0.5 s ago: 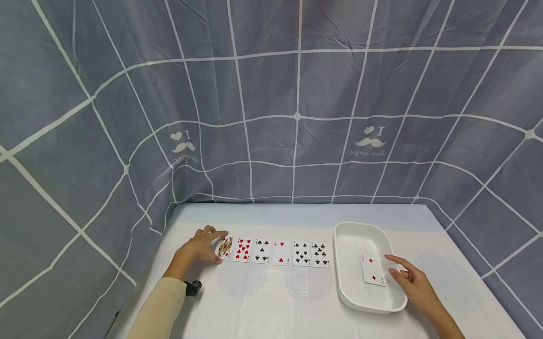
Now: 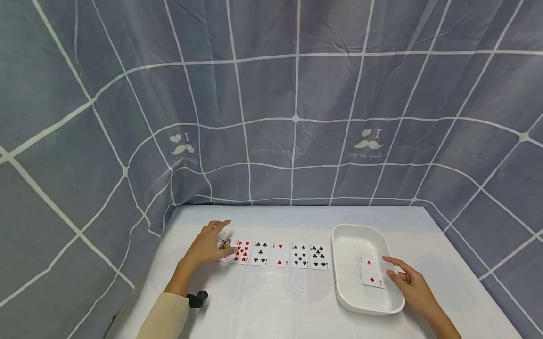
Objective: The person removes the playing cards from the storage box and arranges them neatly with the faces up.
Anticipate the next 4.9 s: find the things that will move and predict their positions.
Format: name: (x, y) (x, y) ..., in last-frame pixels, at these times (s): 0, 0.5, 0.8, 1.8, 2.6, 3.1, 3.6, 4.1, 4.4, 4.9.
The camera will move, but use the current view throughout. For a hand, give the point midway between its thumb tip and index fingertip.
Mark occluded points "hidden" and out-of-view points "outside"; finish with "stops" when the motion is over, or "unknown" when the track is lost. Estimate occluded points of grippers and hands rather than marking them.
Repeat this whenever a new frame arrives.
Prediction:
two of diamonds card: (371, 271) (371, 271) (371, 271) (371, 271) (374, 276) (373, 270) (364, 256) (328, 245) (314, 255) (319, 281)
left hand: (230, 235) (275, 220) (313, 227) (371, 264) (371, 280) (372, 274) (363, 259) (328, 248) (314, 257) (319, 283)

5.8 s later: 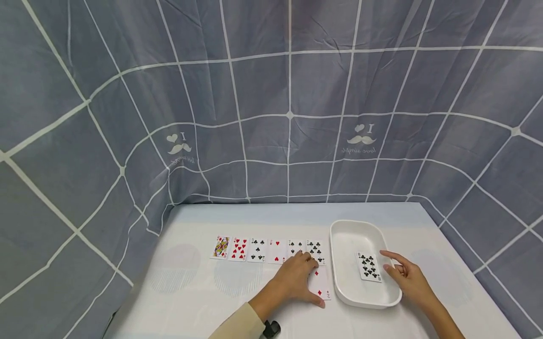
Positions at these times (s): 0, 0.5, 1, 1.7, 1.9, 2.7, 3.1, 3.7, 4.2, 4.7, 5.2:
ten of clubs card: (368, 266) (368, 266) (368, 266) (368, 266) (368, 266) (377, 272) (376, 274) (375, 273) (376, 274) (379, 269) (346, 257)
left hand: (319, 286) (318, 268) (336, 246) (370, 262) (370, 267) (371, 281) (371, 275) (372, 275) (374, 276) (377, 271) (345, 256)

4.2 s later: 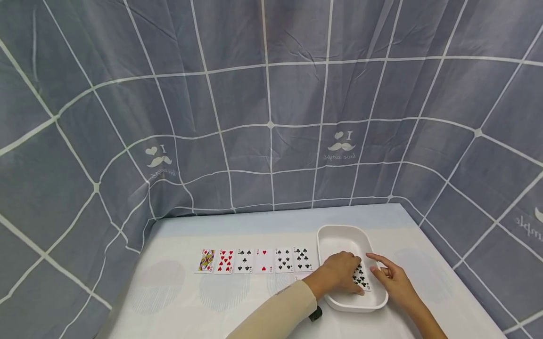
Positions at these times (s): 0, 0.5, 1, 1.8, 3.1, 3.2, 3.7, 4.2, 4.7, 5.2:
ten of clubs card: (361, 277) (363, 271) (329, 261) (284, 278) (282, 290) stops
left hand: (360, 279) (363, 273) (331, 260) (286, 277) (286, 291) (286, 291) (290, 281) (308, 256) (349, 260) (366, 276)

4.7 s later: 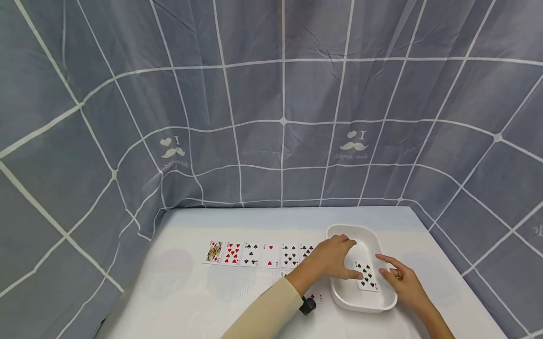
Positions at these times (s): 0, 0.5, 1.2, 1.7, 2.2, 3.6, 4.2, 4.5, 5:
nine of spades card: (366, 276) (366, 276) (374, 279) (370, 272) (329, 253) (269, 285) stops
left hand: (357, 260) (372, 277) (372, 283) (371, 274) (331, 253) (268, 285) (266, 288) (268, 286) (279, 266)

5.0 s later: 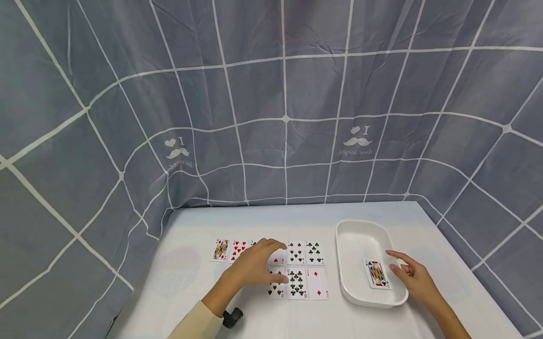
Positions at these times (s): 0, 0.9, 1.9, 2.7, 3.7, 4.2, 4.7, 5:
black king card: (378, 273) (378, 273) (377, 273) (378, 270) (332, 248) (275, 240) (253, 255) (252, 267)
left hand: (284, 263) (350, 241) (371, 277) (373, 275) (327, 248) (271, 242) (250, 258) (248, 269)

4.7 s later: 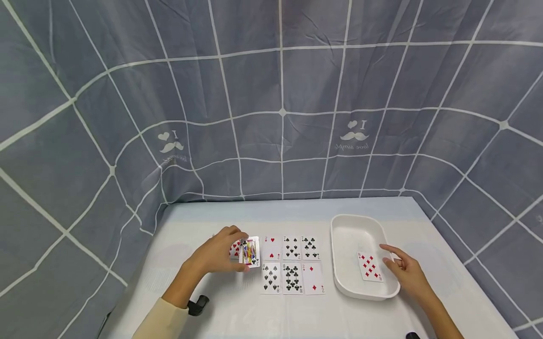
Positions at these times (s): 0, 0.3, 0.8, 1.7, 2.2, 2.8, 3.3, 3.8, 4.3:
black king card: (249, 252) (248, 264) (246, 273) stops
left hand: (246, 254) (244, 265) (244, 275) (245, 274) (264, 248) (333, 232) (365, 253) (370, 267) (368, 272)

